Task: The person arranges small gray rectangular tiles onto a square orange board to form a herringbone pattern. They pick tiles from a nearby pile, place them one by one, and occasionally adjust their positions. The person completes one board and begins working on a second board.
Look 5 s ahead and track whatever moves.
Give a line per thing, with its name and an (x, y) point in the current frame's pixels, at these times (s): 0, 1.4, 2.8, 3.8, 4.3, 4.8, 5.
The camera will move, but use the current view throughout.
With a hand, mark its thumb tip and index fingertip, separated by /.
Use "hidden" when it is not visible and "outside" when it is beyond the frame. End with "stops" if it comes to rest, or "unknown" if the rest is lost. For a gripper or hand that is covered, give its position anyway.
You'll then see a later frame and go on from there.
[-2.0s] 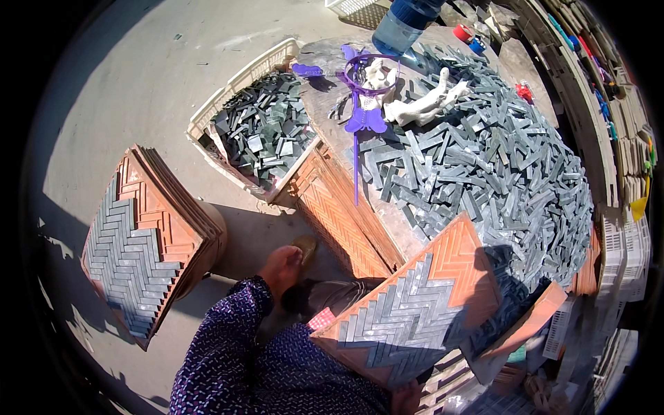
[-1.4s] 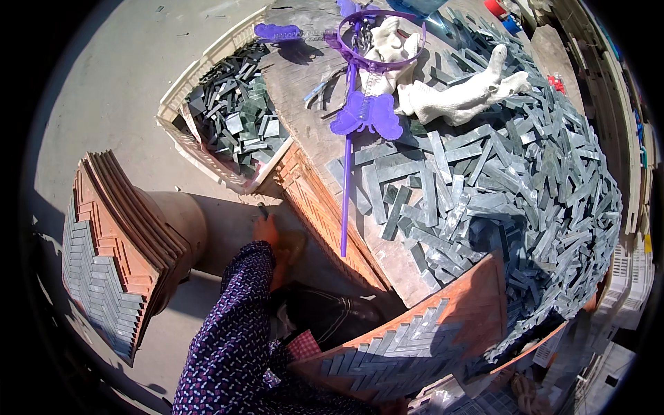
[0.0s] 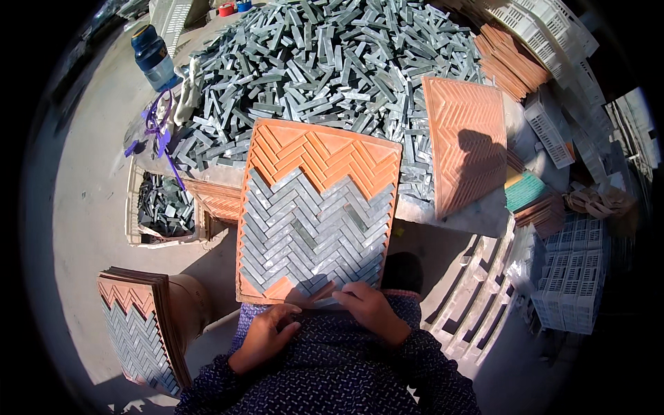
orange herringbone tile board: (315, 216) (320, 214) (308, 219) (317, 229) (315, 252) (308, 247) (312, 245)
left hand: (298, 328)/(298, 312) (311, 321)/(311, 314) (268, 305)/(266, 298) (233, 275)/(243, 271) (241, 297)/(248, 291) (248, 217)/(255, 221) (272, 209)/(268, 215)
right hand: (343, 304)/(337, 295) (418, 210)/(422, 198) (324, 268)/(322, 261) (390, 272)/(379, 269) (387, 294)/(379, 297) (357, 209)/(362, 186) (327, 154)/(330, 128)

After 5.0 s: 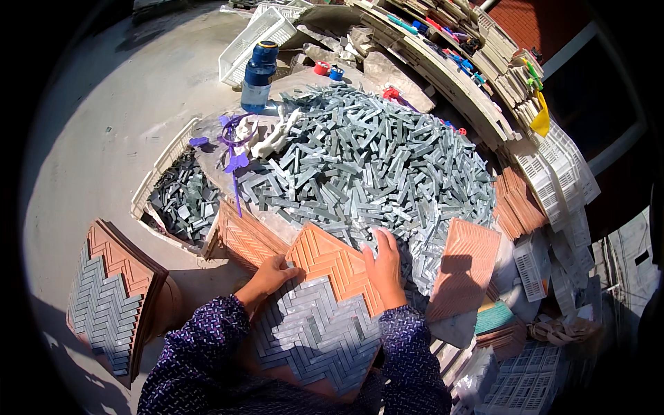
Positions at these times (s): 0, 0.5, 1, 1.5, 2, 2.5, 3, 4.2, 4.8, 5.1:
handful of gray tiles: hidden hidden (379, 214) (400, 222) (366, 290) (322, 321) stops
small gray tile: hidden hidden hidden hidden hidden (347, 332) (356, 328) (382, 308) stops
left hand: (296, 269)/(288, 271) (298, 273)/(294, 271) (297, 274)/(295, 270) (295, 274)/(294, 270) (292, 271)/(295, 264) (289, 267)/(291, 261) (287, 266)/(290, 263) (280, 264)/(284, 258) stops
right hand: (362, 247)/(373, 229) (356, 233)/(370, 207) (362, 229)/(373, 218) (389, 218)/(401, 218) (357, 286)/(360, 283) (342, 332)/(346, 323) (362, 338)/(356, 335) (390, 307)/(389, 299) (384, 306)/(387, 300) (379, 309)/(386, 300)

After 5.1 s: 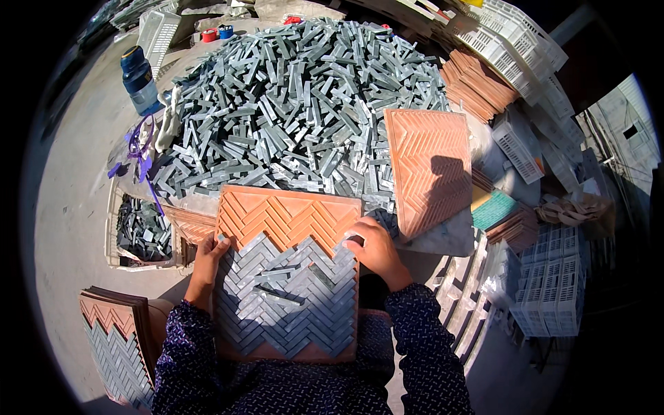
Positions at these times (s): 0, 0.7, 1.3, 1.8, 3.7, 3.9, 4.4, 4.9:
small gray tile: hidden hidden hidden hidden (352, 246) (348, 240) (335, 247) (337, 241)
right hand: (347, 245)/(350, 232) (327, 284)/(336, 277) (327, 284)/(334, 279) (330, 286)/(333, 279) (359, 252)/(345, 246) (349, 244)/(347, 239) (330, 250)/(333, 239) (334, 248)/(337, 241)

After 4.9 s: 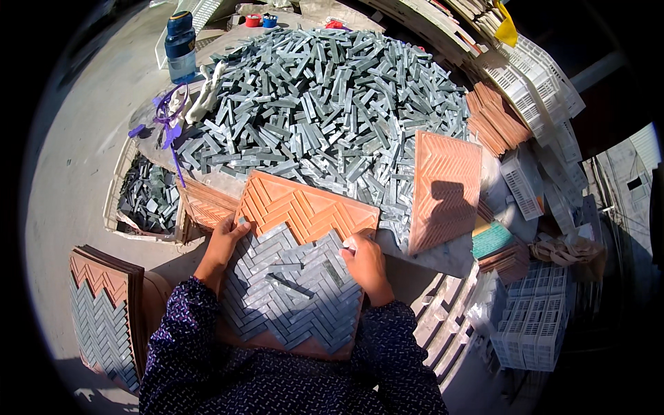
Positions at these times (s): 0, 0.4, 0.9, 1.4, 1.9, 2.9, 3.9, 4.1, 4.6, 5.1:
small gray tile: hidden hidden (306, 251) (344, 228) (338, 229) (339, 223) (330, 235) (326, 227) (322, 237) hidden
left hand: (248, 224)/(252, 217) (248, 224)/(252, 219) (248, 223)/(253, 218) (248, 224)/(252, 219) (247, 225)/(251, 218) (250, 224)/(253, 220) (265, 305)/(264, 299) (265, 307)/(264, 302) (263, 308)/(262, 304) (258, 304)/(257, 299)
right hand: (345, 250)/(348, 244) (342, 240)/(337, 227) (307, 254)/(305, 243) (346, 238)/(351, 229) (341, 239)/(348, 234) (340, 229)/(340, 217) (332, 238)/(327, 237) (332, 233)/(331, 225) (333, 236)/(329, 225) (302, 296)/(305, 280)

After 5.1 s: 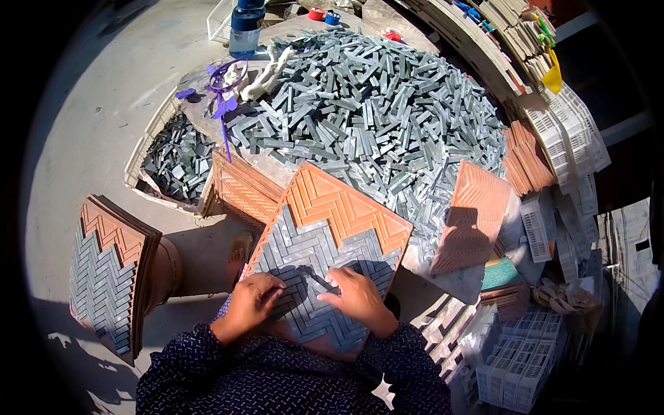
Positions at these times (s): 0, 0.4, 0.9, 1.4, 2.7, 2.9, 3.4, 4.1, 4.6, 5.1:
dark gray tile: (325, 283) (351, 253) (339, 233) (339, 233) hidden hidden hidden hidden hidden hidden
light gray tile: hidden hidden hidden hidden (347, 222) (334, 219) (334, 221) hidden hidden hidden
small gray tile: hidden hidden hidden hidden hidden hidden hidden (362, 174) (353, 197) (321, 215)
right hand: (324, 293)/(330, 278) (342, 268)/(338, 267) (341, 244)/(347, 237) (331, 237)/(341, 232) (355, 233)/(356, 226) (341, 225)/(344, 223) (341, 222)/(344, 216) (359, 181)/(364, 171) (358, 204)/(351, 198) (332, 209)/(328, 207)

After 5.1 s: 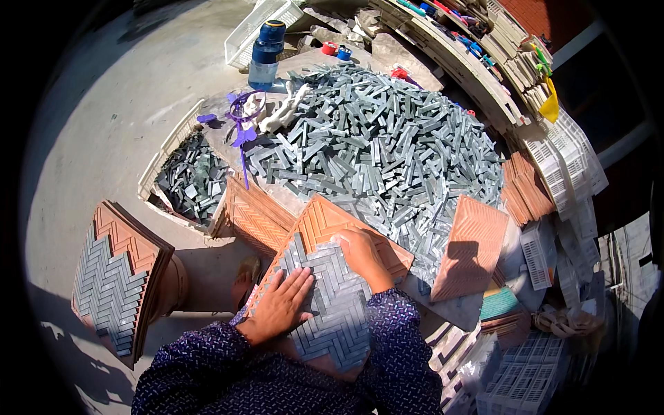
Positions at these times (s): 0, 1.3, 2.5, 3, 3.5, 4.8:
left hand: (311, 317)/(309, 278) (314, 255)/(321, 232) (331, 242)/(334, 210) (321, 191)/(321, 183) (287, 231)/(290, 229) (298, 232)/(308, 215)
right hand: (339, 239)/(335, 237) (366, 326)/(367, 321) (365, 322)/(366, 318) (364, 321)/(365, 317) (366, 319)/(368, 317) (370, 319)/(371, 316)

